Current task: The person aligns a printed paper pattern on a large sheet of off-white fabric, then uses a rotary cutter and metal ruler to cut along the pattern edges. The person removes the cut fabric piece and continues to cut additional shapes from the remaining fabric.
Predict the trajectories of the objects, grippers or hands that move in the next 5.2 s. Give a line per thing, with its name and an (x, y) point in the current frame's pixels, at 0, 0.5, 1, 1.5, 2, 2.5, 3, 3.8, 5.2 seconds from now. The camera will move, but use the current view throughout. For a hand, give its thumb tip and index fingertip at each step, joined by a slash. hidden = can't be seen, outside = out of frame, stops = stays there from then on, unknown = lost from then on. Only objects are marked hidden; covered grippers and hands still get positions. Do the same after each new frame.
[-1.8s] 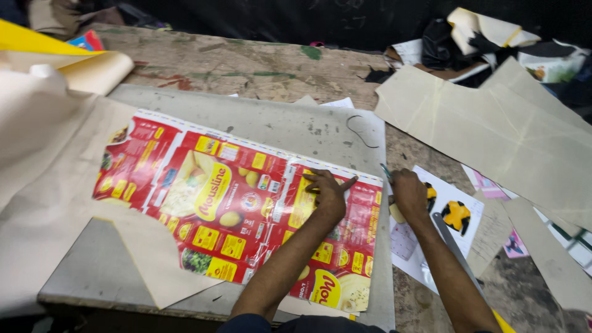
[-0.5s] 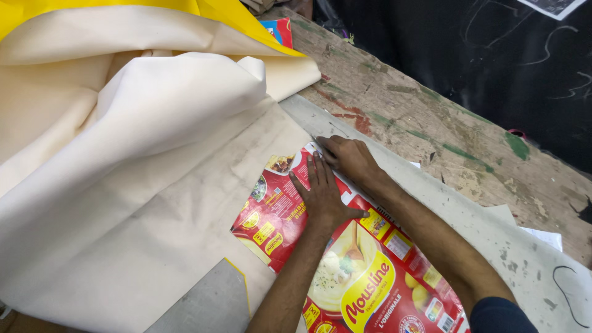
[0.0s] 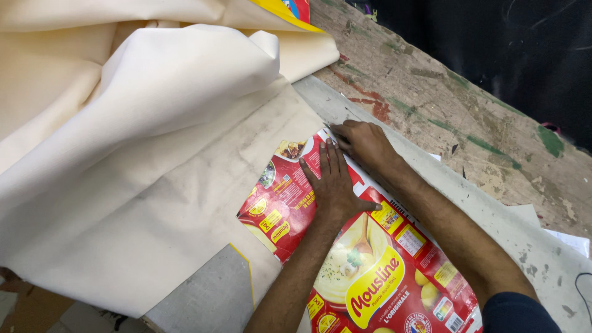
teal utility knife: (333, 132) (341, 140) (405, 204) (463, 269) (511, 318) outside outside outside (528, 17)
long thin yellow fabric strip: hidden hidden (429, 231) (429, 231) (429, 231) (429, 231) (429, 231) (457, 262) (507, 39)
left hand: (378, 208)/(334, 148) (377, 209)/(332, 148) (375, 212)/(333, 147) (373, 214)/(332, 147) (373, 213)/(333, 146) (375, 214)/(334, 150) (374, 214)/(336, 151) (366, 213)/(327, 151) (392, 212)/(349, 150)
right hand: (339, 141)/(334, 129) (343, 147)/(340, 137) (409, 213)/(402, 199) (467, 280)/(458, 262) outside/(510, 311) outside outside outside (534, 33)/(553, 11)

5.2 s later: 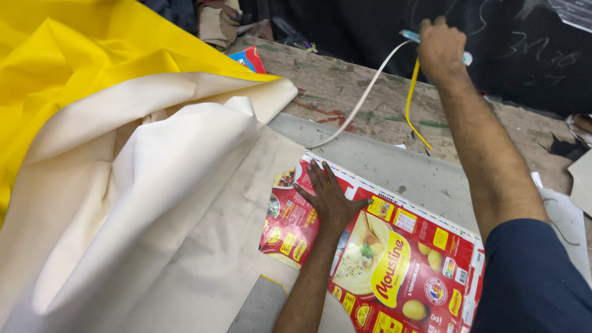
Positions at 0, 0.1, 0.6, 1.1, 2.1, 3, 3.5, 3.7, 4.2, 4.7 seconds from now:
teal utility knife: (412, 36) (389, 60) (316, 158) (293, 157) (331, 118) (295, 185) (282, 223) (281, 207) (287, 178) (286, 129)
long thin yellow fabric strip: (407, 51) (381, 70) (348, 70) stops
left hand: (372, 202)/(322, 164) (360, 199)/(325, 166) (294, 177)/(290, 137) (294, 173)/(288, 143) (291, 177)/(285, 141) (318, 242)/(306, 220) (327, 243)/(307, 224) (328, 243)/(307, 226) (327, 237)/(305, 215) (324, 236)/(301, 214)
right hand: (420, 45)/(426, 29) (383, 64)/(395, 53) (317, 162)/(315, 155) (296, 163)/(295, 157) (318, 153)/(311, 148) (309, 192)/(294, 188) (286, 231)/(279, 230) (285, 234)/(275, 233) (292, 216)/(283, 216) (291, 162)/(281, 160)

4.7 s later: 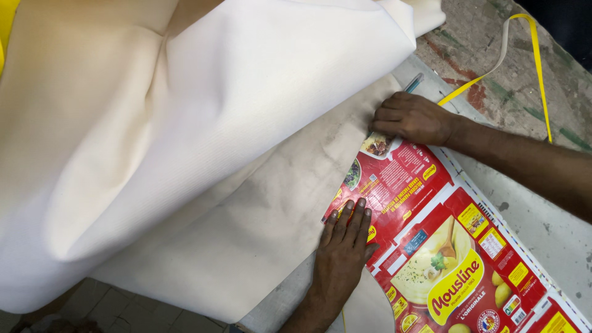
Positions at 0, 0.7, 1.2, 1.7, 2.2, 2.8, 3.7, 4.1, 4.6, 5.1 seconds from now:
teal utility knife: (407, 90) (389, 134) (366, 273) (327, 239) (326, 242) (374, 311) (375, 323) outside outside outside
left hand: (377, 248)/(366, 211) (369, 251)/(362, 218) (325, 227)/(351, 219) (302, 238)/(336, 223) (303, 234)/(342, 215) (302, 232)/(334, 223) (348, 316)/(388, 310) (344, 315)/(387, 309) (342, 312)/(383, 305) outside
right hand: (384, 136)/(374, 127) (391, 138)/(388, 129) (371, 287)/(367, 266) (331, 260)/(324, 240) (332, 263)/(324, 243) (372, 325)/(370, 306) outside/(375, 322) outside outside outside

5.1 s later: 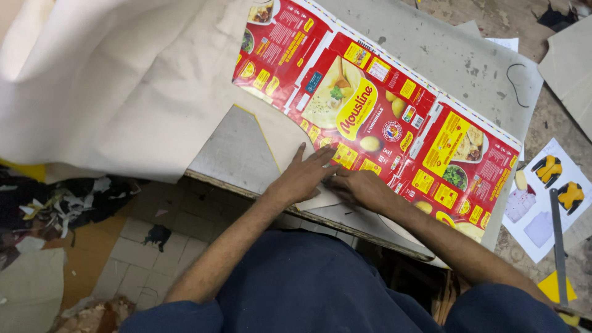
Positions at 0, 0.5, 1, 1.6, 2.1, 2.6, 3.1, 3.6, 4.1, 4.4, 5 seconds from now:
teal utility knife: (337, 176) (331, 183) (402, 221) (418, 228) (476, 267) (462, 267) (448, 267) (443, 269) (467, 253) (451, 163) (326, 183)
pointed yellow and cream fabric scrap: (412, 240) (412, 240) (412, 240) (412, 240) (412, 240) (417, 234) (410, 236) (401, 230) (430, 252) (523, 49) (505, 50)
curved cream and yellow fabric offcut: (282, 148) (282, 148) (282, 148) (282, 148) (282, 148) (282, 148) (306, 169) (294, 155) (295, 166) (291, 156) (285, 150)
left hand: (313, 193)/(335, 167) (315, 189)/(328, 169) (315, 187)/(330, 170) (393, 224)/(403, 204) (393, 227)/(403, 210) (397, 226)/(405, 206) (337, 213)/(338, 210) (296, 186)/(291, 177) (327, 215)/(318, 172) (304, 201)/(307, 194) (304, 188)/(303, 173)
right hand: (337, 194)/(330, 184) (335, 192)/(326, 180) (403, 228)/(390, 215) (418, 236)/(407, 224) (487, 275)/(465, 256) (463, 273)/(451, 255) (454, 274)/(455, 254) (457, 278)/(445, 263) (456, 263)/(447, 243) (451, 177)/(450, 165) (320, 185)/(323, 167)

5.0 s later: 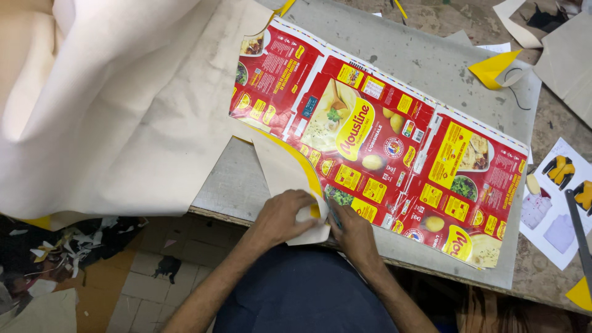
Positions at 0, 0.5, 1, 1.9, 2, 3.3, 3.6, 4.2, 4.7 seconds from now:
teal utility knife: (335, 215) (333, 215) (384, 187) (347, 162) (348, 161) (354, 169) (413, 66) (426, 67) (426, 67)
curved cream and yellow fabric offcut: (291, 185) (289, 181) (295, 171) (293, 172) (291, 173) (143, 118) stops
left hand: (313, 221)/(310, 205) (325, 179)/(332, 167) (324, 231)/(338, 192) (316, 219)/(319, 217) (299, 214)/(304, 214) (325, 71)/(306, 34) (326, 72)/(294, 30) (332, 65)/(286, 22) (321, 67)/(293, 41)
right hand: (329, 216)/(331, 198) (329, 216)/(330, 199) (381, 193)/(382, 182) (348, 165)/(359, 151) (348, 165)/(358, 151) (357, 169)/(366, 152) (405, 64)/(419, 52) outside outside

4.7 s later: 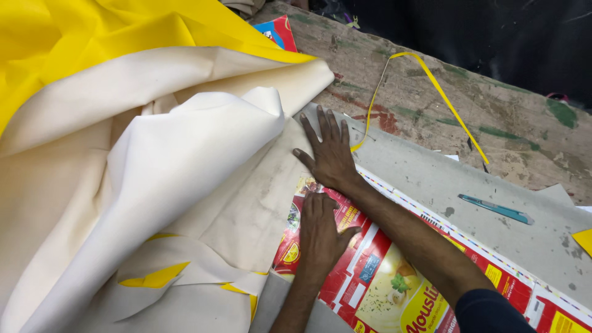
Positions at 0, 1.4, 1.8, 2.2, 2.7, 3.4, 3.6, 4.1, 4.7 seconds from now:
left hand: (363, 232)/(333, 199) (357, 252)/(320, 201) (354, 255)/(305, 204) (352, 256)/(301, 210) (355, 265)/(316, 220) outside outside outside outside
right hand: (294, 152)/(304, 115) (309, 154)/(328, 114) (271, 163)/(284, 121) (269, 185)/(278, 142) outside outside outside outside outside

